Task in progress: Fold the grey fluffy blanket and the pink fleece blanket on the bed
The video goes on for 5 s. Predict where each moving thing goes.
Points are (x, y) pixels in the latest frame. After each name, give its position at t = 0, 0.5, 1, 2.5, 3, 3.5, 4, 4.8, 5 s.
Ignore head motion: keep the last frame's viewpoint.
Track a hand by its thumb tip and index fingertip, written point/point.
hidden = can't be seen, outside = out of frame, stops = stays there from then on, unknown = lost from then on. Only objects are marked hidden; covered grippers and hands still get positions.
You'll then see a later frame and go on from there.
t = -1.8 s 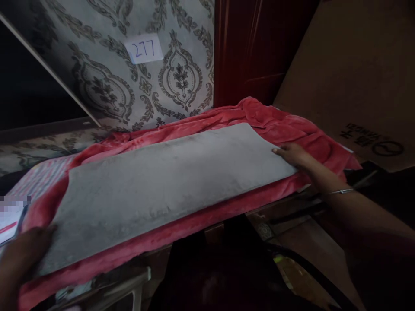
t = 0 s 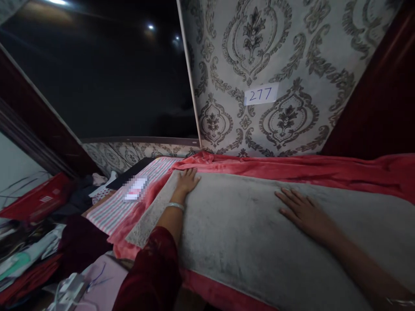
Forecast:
grey fluffy blanket: (254, 220) (254, 220) (254, 220) (254, 220) (254, 220) (254, 220) (254, 220) (254, 220) (269, 224)
left hand: (199, 177)/(196, 169) (191, 172)/(185, 166) (202, 178)/(199, 170) (224, 186)/(218, 174) (191, 178)/(186, 171) (197, 183)/(197, 180) (229, 231)/(236, 212) (162, 209)/(158, 200) (158, 206)/(154, 202)
right hand: (279, 209)/(274, 193) (245, 199)/(245, 187) (230, 193)/(230, 181) (383, 203)/(379, 193) unknown

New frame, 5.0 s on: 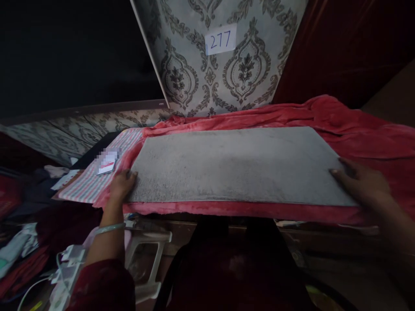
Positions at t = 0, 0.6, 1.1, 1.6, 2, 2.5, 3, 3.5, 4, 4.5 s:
left hand: (135, 172)/(130, 172) (132, 170)/(128, 170) (214, 199)/(215, 191) (208, 196)/(213, 196) (213, 202)/(217, 192) (218, 186)/(220, 171) (222, 197)/(224, 176) (206, 180)/(210, 169) (197, 188)/(194, 170) (171, 180)/(164, 168)
right hand: (332, 166)/(341, 160) (339, 167)/(349, 163) (243, 197)/(238, 190) (249, 195)/(241, 196) (239, 195)/(231, 190) (228, 169)/(218, 160) (213, 154)/(208, 145) (206, 149)/(200, 141) (191, 147)/(185, 140) (167, 164)/(159, 159)

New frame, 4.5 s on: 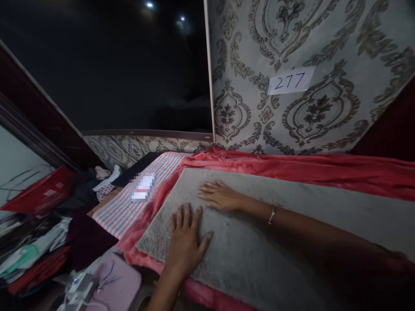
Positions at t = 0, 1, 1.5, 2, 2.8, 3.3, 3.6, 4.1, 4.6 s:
left hand: (208, 232)/(201, 210) (207, 237)/(201, 212) (204, 228)/(197, 208) (215, 217)/(209, 201) (365, 193)/(363, 183) (414, 186)/(395, 185) outside/(401, 190) outside/(405, 185) outside
right hand: (205, 206)/(196, 195) (190, 179)/(186, 173) (270, 218)/(258, 198) (303, 218)/(288, 196) (354, 277)/(323, 236) (348, 272)/(323, 238) (355, 262)/(332, 238) outside outside

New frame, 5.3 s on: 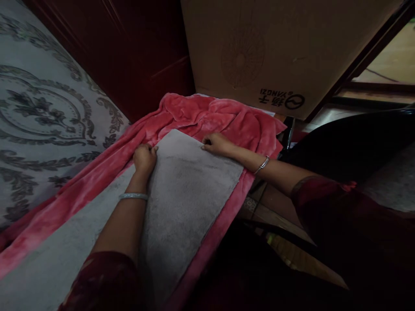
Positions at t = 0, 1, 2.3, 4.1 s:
grey fluffy blanket: (126, 246) (122, 248) (130, 253) (170, 207)
left hand: (155, 148)/(153, 150) (154, 148)/(153, 143) (128, 231)/(118, 214) outside
right hand: (203, 147)/(202, 146) (202, 149)/(207, 153) (174, 133)/(180, 136) unknown

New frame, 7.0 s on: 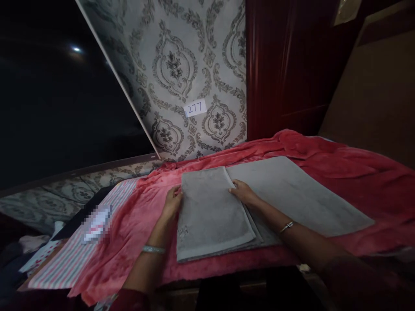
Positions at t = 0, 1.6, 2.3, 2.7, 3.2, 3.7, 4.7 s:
grey fluffy blanket: (243, 200) (247, 201) (249, 201) (247, 203) (246, 202) (242, 203) (211, 213)
left hand: (185, 191)/(184, 186) (193, 196)/(184, 186) unknown
right hand: (228, 189)/(225, 185) (249, 202)/(248, 184) (253, 205)/(246, 192) (224, 180)/(222, 170) (210, 179)/(204, 173) (210, 178)/(209, 176) (207, 176)/(204, 171)

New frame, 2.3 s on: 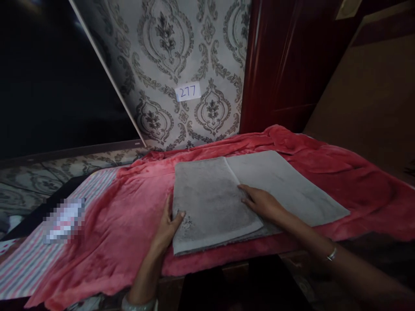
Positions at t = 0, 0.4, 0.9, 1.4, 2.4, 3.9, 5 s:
grey fluffy blanket: (239, 194) (237, 196) (236, 195) (233, 196) (200, 206) (202, 205) (177, 209)
right hand: (242, 198)/(236, 185) (214, 173)/(212, 162) (200, 171)/(193, 165) (199, 170)/(198, 169) (197, 168)/(194, 163) (262, 187)/(253, 188) (192, 201)/(186, 199)

